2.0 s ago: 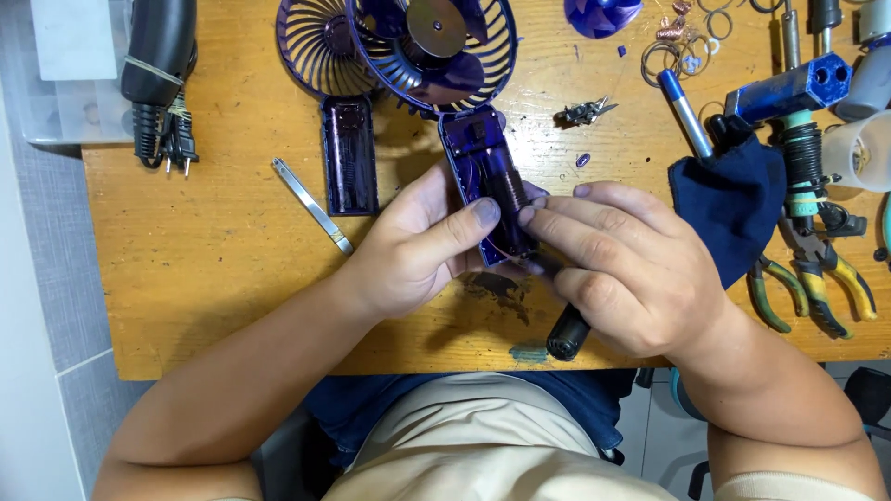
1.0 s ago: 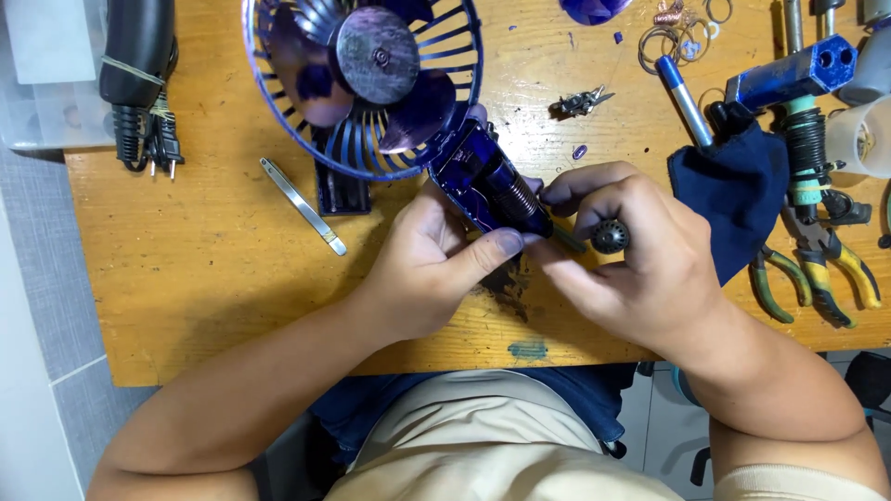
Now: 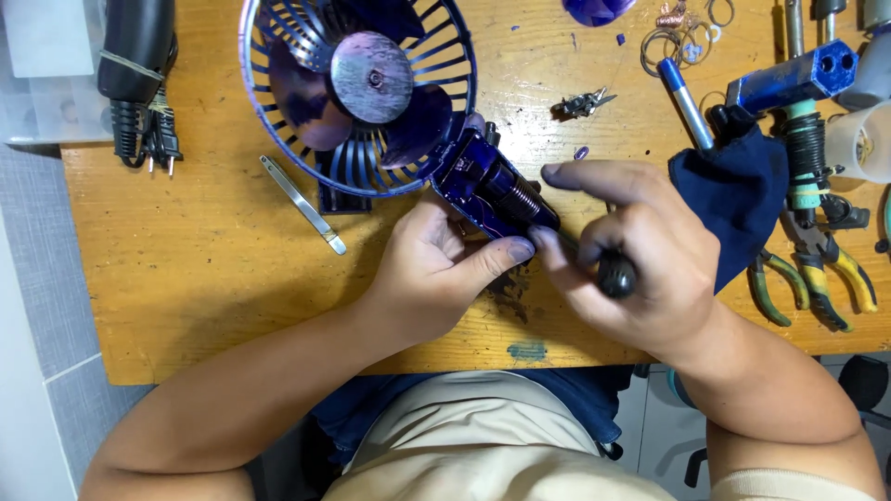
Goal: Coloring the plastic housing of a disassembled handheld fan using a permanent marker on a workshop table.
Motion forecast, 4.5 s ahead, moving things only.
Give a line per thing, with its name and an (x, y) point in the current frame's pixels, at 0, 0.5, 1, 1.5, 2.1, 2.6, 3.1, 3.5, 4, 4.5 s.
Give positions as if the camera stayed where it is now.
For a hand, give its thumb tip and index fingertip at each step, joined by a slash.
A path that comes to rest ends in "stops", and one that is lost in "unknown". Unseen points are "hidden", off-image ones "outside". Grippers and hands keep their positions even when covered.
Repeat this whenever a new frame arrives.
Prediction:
purple fan housing half with blades and motor: (411, 125) (426, 112) (455, 96) (431, 94) (471, 114) (417, 97) (313, 96) (397, 124) (425, 132) (476, 118)
black and grey permanent marker: (614, 273) (682, 249) (617, 155) (560, 219) (648, 146) (569, 196) (476, 188) (499, 195) (595, 162) (587, 229)
black marker cap: (491, 134) (491, 134) (491, 134) (491, 134) (491, 134) (491, 134) (485, 151) (480, 163) (583, 119) (570, 176)
left hand: (522, 247)/(504, 194) (507, 232)/(502, 195) (498, 214)/(484, 112) (484, 194)/(475, 102) (507, 219)/(504, 176) (482, 185)/(469, 122) (415, 154)/(401, 78) (468, 196)/(466, 174) (491, 215)/(482, 200) (488, 196)/(481, 195)
right hand: (538, 234)/(591, 257) (610, 202)/(645, 232) (609, 170)/(648, 159) (560, 232)/(591, 224) (618, 151)/(674, 160) (569, 206)/(602, 195) (485, 162)/(496, 157) (504, 208)/(521, 165) (596, 154)/(612, 137) (557, 198)/(603, 200)

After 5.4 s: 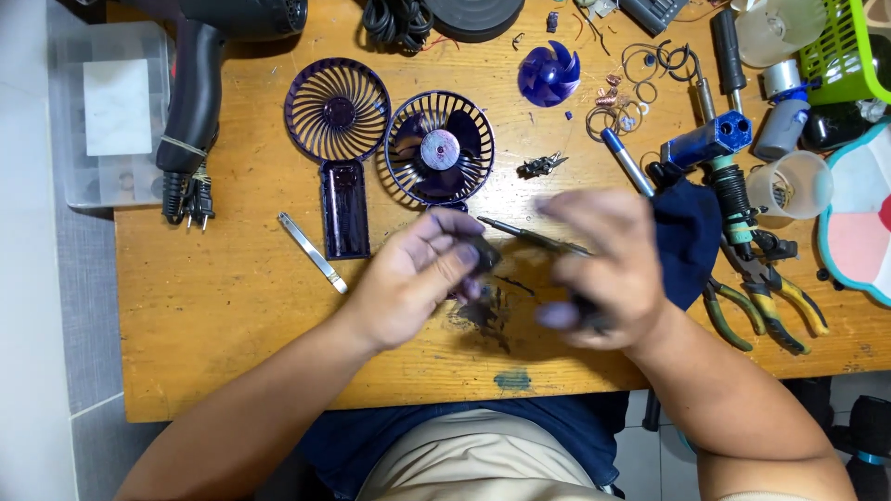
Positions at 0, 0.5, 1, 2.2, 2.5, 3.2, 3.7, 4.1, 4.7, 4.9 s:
purple fan housing half with spiral grille: (340, 150) (340, 150) (340, 150) (400, 150) (495, 131) (513, 173) (536, 211) (517, 189) (525, 202) (525, 202)
black and grey permanent marker: (590, 309) (579, 272) (593, 295) (580, 219) (591, 214) (692, 260) (713, 267) (695, 276) (666, 270) (658, 268)
black marker cap: (480, 253) (473, 232) (484, 273) hidden hidden hidden hidden hidden hidden hidden
left hand: (469, 254)/(483, 233) (461, 238)/(478, 207) (496, 290)/(498, 243) (402, 245)/(412, 189) (444, 212)/(479, 174) (457, 234)/(480, 197) (479, 265)/(500, 228) (474, 257)/(481, 234) (473, 260)/(486, 228) (474, 261)/(485, 225)
right hand: (542, 324)/(559, 280) (590, 298)/(569, 252) (536, 309)/(518, 272) (534, 222)/(537, 179) (542, 215)/(548, 183) (636, 236)/(666, 183) (653, 242)/(672, 210) (633, 261)/(650, 217) (596, 258)/(629, 215) (588, 251)/(619, 214)

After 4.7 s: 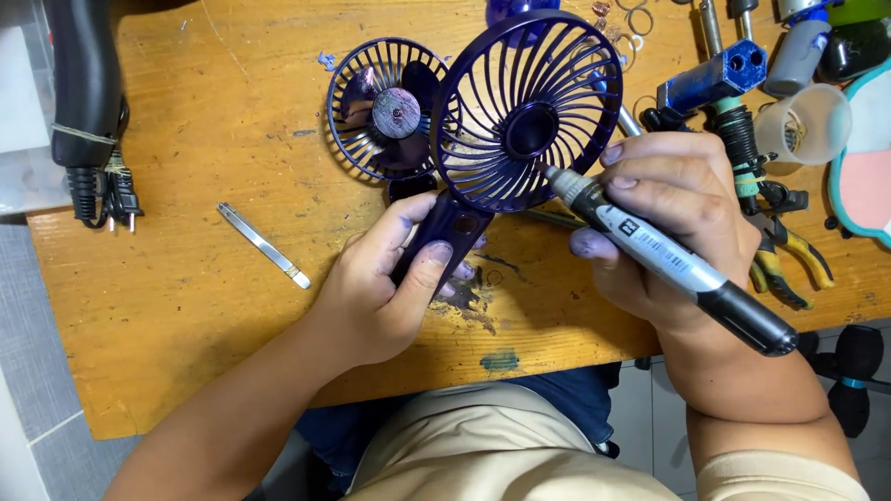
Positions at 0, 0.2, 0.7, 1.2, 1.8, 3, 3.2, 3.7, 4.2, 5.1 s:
purple fan housing half with spiral grille: (498, 174) (499, 173) (498, 174) (496, 172) (494, 179) (489, 185) (486, 187) (490, 145) (455, 168) (456, 176)
black and grey permanent marker: (665, 259) (655, 257) (624, 287) (640, 275) (668, 264) (654, 289) (688, 269) (705, 221) (650, 229) (591, 292)
left hand: (441, 249)/(456, 207) (442, 250)/(455, 204) (442, 256)/(454, 201) (439, 252)/(447, 197) (426, 248)/(450, 205) (412, 252)/(442, 203) (392, 265)/(430, 200) (390, 212)/(366, 150) (370, 206)/(341, 156) (397, 208)/(370, 164)
right hand: (582, 246)/(620, 192) (572, 239)/(609, 191) (550, 278)/(562, 228) (556, 272)/(572, 217) (580, 241)/(604, 196) (566, 283)/(571, 235) (590, 252)/(603, 211) (608, 200)/(627, 168) (562, 222)/(580, 188) (508, 288)/(527, 243)

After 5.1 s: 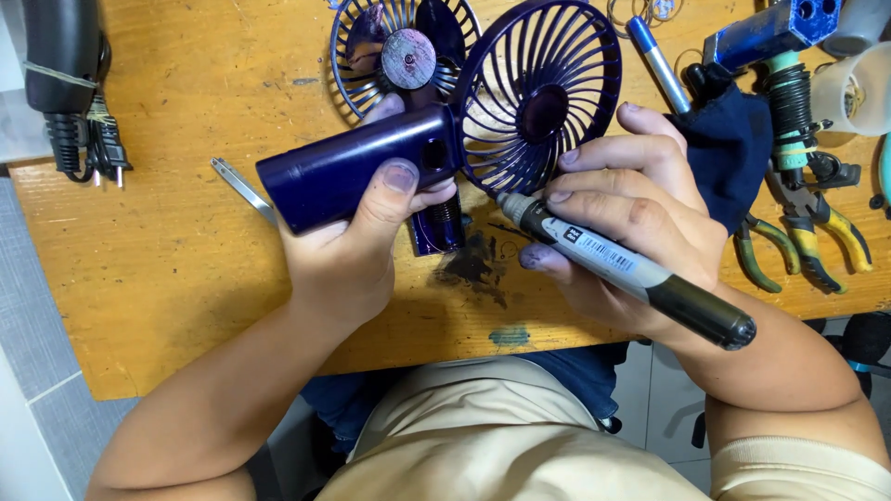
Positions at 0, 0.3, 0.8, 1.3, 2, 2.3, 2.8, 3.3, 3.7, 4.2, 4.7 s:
purple fan housing half with spiral grille: (476, 132) (473, 131) (448, 115) (453, 124) (453, 121) (449, 118) (444, 125) (441, 132) (441, 134) (451, 145) (452, 146)
black and grey permanent marker: (624, 267) (623, 268) (666, 228) (717, 199) (696, 211) (721, 208) (709, 187) (736, 164) (735, 164) (767, 137) (770, 139)
left hand: (408, 167)/(378, 116) (403, 167)/(347, 117) (361, 149)/(341, 99) (366, 156)/(334, 105) (364, 159)/(337, 106) (360, 155)/(336, 105) (362, 167)/(329, 110) (361, 173)/(324, 109) (362, 170)/(326, 108) (367, 169)/(347, 115) (372, 168)/(352, 114)
right hand: (530, 261)/(554, 211) (528, 256)/(555, 206) (572, 220)/(584, 180) (614, 187)/(629, 148) (595, 187)/(624, 154) (617, 181)/(635, 147) (625, 172)/(635, 136) (648, 148)/(681, 113) (651, 151)/(682, 109) (669, 138)/(695, 96) (676, 134)/(704, 94)

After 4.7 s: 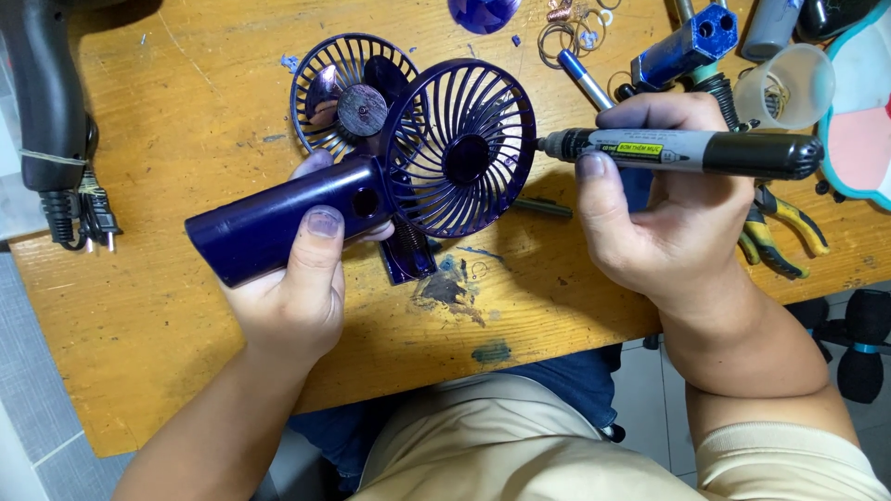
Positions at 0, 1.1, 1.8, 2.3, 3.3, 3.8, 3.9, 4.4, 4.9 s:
purple fan housing half with spiral grille: (406, 184) (415, 198) (430, 214) (435, 219) (441, 214) (451, 224) (447, 221) (451, 228) (453, 227)
black and grey permanent marker: (675, 150) (692, 147) (694, 158) (709, 141) (693, 164) (691, 161) (705, 158) (690, 165) (683, 167)
left hand: (333, 212)/(314, 165) (342, 215)/(331, 167) (362, 221)/(364, 177) (371, 225)/(372, 186) (372, 219)/(376, 180) (390, 228)/(393, 191) (386, 226)/(388, 191) (394, 229)/(400, 201) (395, 230)/(401, 194)
right hand: (596, 154)/(616, 117) (604, 151)/(625, 113) (605, 160)/(625, 120) (616, 142)/(634, 115) (603, 159)/(632, 119) (602, 156)/(629, 118) (618, 154)/(643, 113) (599, 162)/(625, 124) (594, 170)/(616, 129)

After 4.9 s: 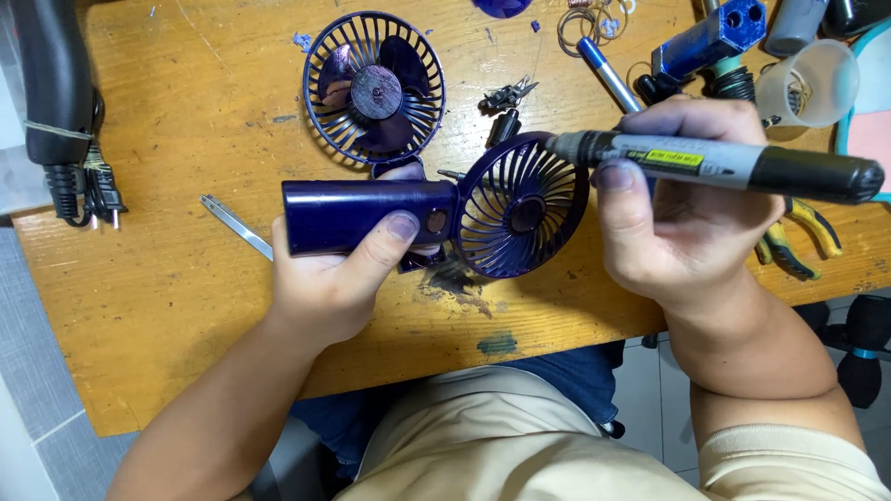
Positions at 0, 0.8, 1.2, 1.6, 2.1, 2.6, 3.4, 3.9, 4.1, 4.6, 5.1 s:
purple fan housing half with spiral grille: (466, 217) (471, 222) (472, 220) (457, 197) (468, 205) (464, 203) (468, 208) (469, 210) (469, 209) (474, 212) (469, 203)
black and grey permanent marker: (710, 161) (717, 167) (719, 185) (649, 208) (657, 205) (647, 213) (605, 251) (636, 233) (657, 222) (620, 260) (580, 304)
left hand: (409, 218)/(414, 182) (416, 225)/(424, 194) (413, 222)/(419, 188) (393, 208)/(395, 166) (409, 217)/(411, 169) (399, 210)/(407, 166) (409, 214)/(411, 170) (410, 217)/(415, 172) (412, 218)/(417, 173) (419, 222)/(422, 176) (415, 212)/(416, 168)
right hand: (617, 161)/(641, 120) (619, 177)/(640, 132) (627, 179)/(666, 147) (583, 201)/(616, 141) (581, 200)/(602, 145) (587, 208)/(597, 148) (548, 255)/(553, 198) (577, 232)/(582, 175) (597, 215)/(605, 158) (554, 260)/(561, 213) (523, 302)/(511, 263)

